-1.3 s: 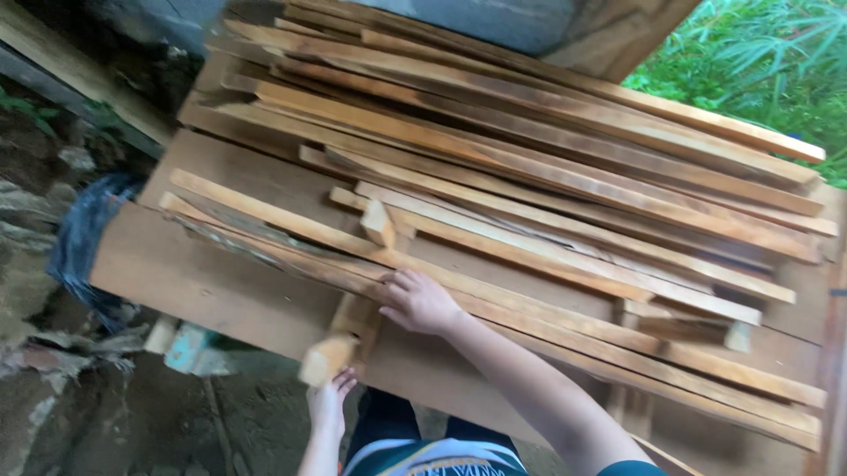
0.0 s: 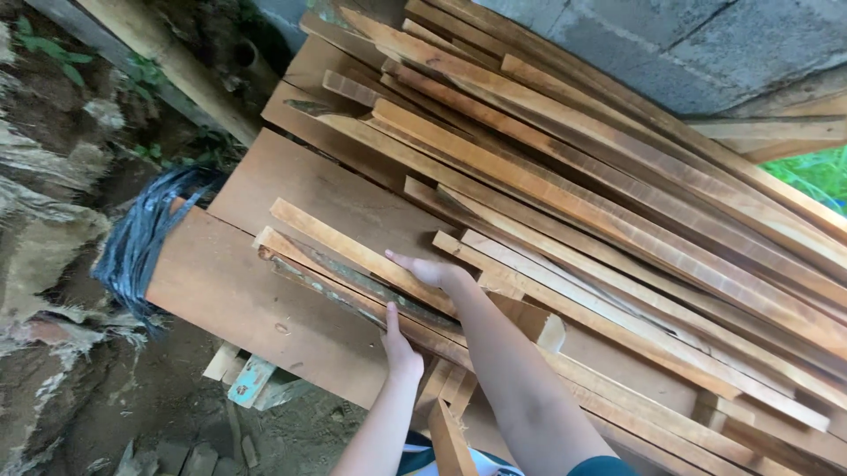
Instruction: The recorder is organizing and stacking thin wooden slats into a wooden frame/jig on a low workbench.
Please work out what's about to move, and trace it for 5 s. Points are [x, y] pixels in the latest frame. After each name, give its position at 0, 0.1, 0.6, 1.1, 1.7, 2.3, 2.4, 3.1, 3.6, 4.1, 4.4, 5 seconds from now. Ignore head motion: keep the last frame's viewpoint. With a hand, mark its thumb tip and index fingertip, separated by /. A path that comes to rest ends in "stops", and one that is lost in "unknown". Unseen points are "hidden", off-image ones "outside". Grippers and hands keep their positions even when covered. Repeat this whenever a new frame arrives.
bunch of long wooden slats with bark edges: [569, 394] [568, 393] [565, 391] [560, 392] [558, 404] [575, 420] [573, 421] [602, 434] [596, 438] [589, 426] [580, 418] [561, 425]
left hand: [391, 289]/[388, 311] [387, 291]/[385, 313] [374, 279]/[370, 298] [393, 296]/[384, 321] [408, 313]/[405, 317] [530, 437]/[557, 387] [519, 439]/[562, 384] [528, 427]/[567, 377] [531, 421]/[552, 371] [440, 379]/[452, 332] [428, 377]/[443, 329] [377, 349]/[383, 337]
right hand: [383, 254]/[410, 269] [380, 251]/[405, 268] [369, 263]/[400, 269] [405, 264]/[424, 278] [402, 292]/[423, 288] [574, 466]/[619, 410] [583, 473]/[619, 407] outside/[634, 419] [567, 467]/[579, 421] [476, 387]/[490, 345] [466, 382]/[483, 335] [426, 345]/[448, 311]

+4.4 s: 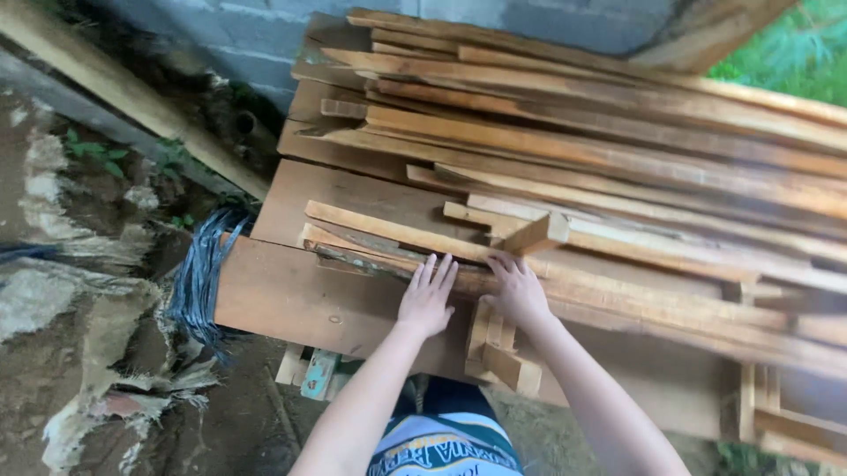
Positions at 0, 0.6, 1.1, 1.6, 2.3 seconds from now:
bunch of long wooden slats with bark edges: [589, 297] [571, 302] [542, 267] stops
single strip of dark plastic twine: hidden hidden hidden [235, 234] [321, 252]
left hand: [453, 310]/[453, 265] [401, 291]/[404, 282] [206, 287]/[205, 282] [203, 261]/[208, 259] [205, 272]/[200, 265]
right hand: [486, 303]/[488, 259] [441, 276]/[453, 247] [245, 278]/[261, 262] [218, 244]/[237, 256] [298, 205]/[295, 217]

